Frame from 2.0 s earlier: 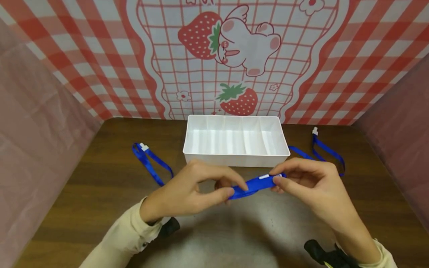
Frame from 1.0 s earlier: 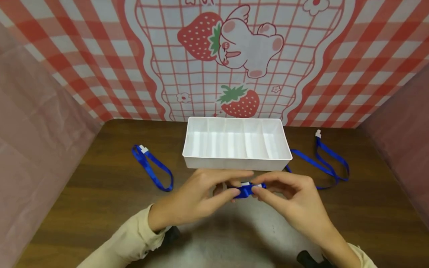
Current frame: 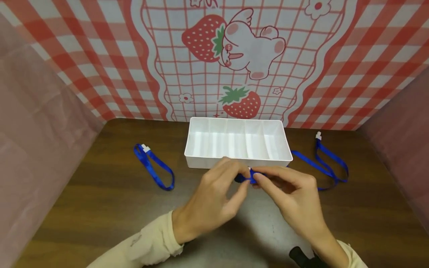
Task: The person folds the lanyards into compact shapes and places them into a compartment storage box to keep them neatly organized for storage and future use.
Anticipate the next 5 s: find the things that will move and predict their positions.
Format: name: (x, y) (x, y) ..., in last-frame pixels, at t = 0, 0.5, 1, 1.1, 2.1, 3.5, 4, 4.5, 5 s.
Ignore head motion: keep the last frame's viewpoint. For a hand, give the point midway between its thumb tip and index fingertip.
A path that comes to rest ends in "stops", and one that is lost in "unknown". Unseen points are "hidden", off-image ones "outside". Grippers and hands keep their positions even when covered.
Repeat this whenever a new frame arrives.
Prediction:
blue lanyard with white clip: (247, 178) (249, 178) (248, 181) (246, 182) (248, 197) (273, 143) (271, 152) (270, 147) (273, 150)
left hand: (252, 177) (249, 177) (252, 185) (252, 184) (246, 194) (218, 169) (218, 169) unknown
right hand: (259, 176) (264, 175) (262, 180) (260, 181) (260, 201) (281, 145) (274, 152) (275, 154) (305, 140)

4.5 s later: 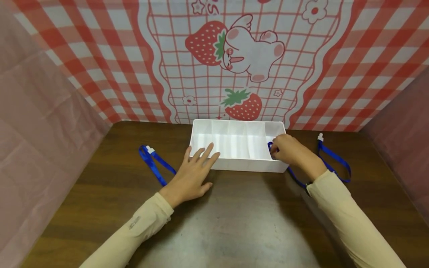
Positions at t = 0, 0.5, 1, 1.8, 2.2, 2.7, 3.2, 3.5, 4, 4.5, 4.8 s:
blue lanyard with white clip: (331, 163) (331, 163) (331, 163) (318, 171) (299, 163) (258, 180) (255, 192) (249, 200) (247, 198) (243, 198) (248, 197)
right hand: (276, 154) (305, 140) (318, 146) (326, 135) (310, 125) (256, 162) (239, 189) (236, 204) (245, 205) (256, 205) (264, 206)

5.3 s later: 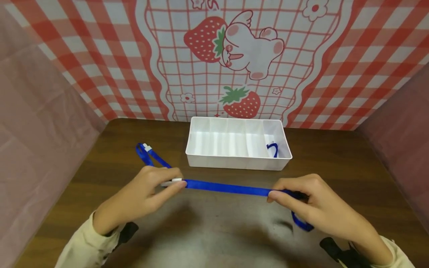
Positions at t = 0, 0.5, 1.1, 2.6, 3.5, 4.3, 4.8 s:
blue lanyard with white clip: (247, 191) (244, 195) (236, 193) (235, 193) (242, 189) (238, 193) (237, 186)
left hand: (187, 188) (176, 189) (169, 187) (153, 184) (152, 182) (148, 188) (155, 177)
right hand: (276, 200) (278, 203) (289, 206) (320, 206) (349, 198) (345, 192) (337, 195)

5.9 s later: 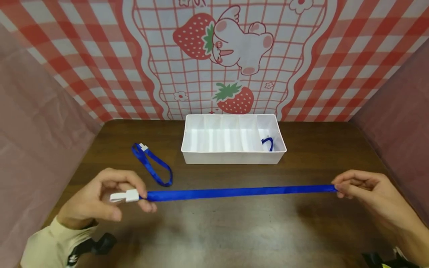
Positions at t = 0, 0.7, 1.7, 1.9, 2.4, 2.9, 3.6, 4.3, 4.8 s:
blue lanyard with white clip: (231, 193) (228, 199) (229, 208) (227, 209) (228, 216) (224, 216) (226, 214) (247, 194) (234, 203)
left hand: (142, 199) (142, 192) (183, 185) (187, 188) (209, 194) (229, 198) (243, 197) (253, 189) (249, 196)
right hand: (339, 183) (328, 190) (312, 196) (305, 198) (287, 201) (266, 195) (255, 193) (252, 190) (257, 184)

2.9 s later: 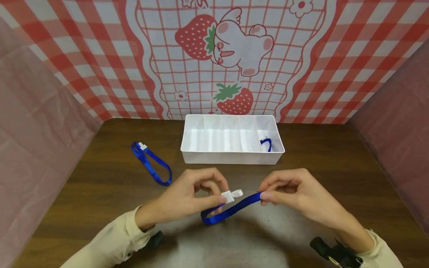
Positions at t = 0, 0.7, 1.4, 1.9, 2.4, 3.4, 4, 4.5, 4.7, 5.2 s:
blue lanyard with white clip: (224, 214) (226, 212) (247, 192) (234, 201) (234, 189) (232, 182) (231, 178) (230, 169) stops
left hand: (230, 196) (243, 196) (253, 187) (249, 194) (249, 190) (241, 182) (230, 184) (219, 170) (217, 169) (210, 171)
right hand: (266, 194) (255, 192) (253, 188) (257, 182) (257, 178) (259, 174) (263, 170) (273, 161) (275, 160) (280, 158)

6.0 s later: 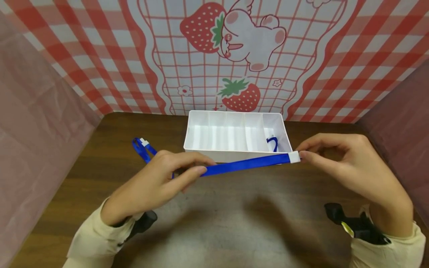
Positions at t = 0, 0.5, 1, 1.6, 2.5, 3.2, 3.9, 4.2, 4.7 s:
blue lanyard with white clip: (243, 165) (244, 170) (241, 185) (242, 179) (241, 193) (228, 184) (224, 185) (226, 185) (224, 189)
left hand: (214, 169) (210, 190) (212, 206) (212, 198) (217, 214) (230, 176) (234, 178) (236, 178) (239, 179)
right hand: (302, 154) (299, 155) (288, 161) (290, 161) (279, 164) (252, 176) (234, 184) (236, 183) (238, 185)

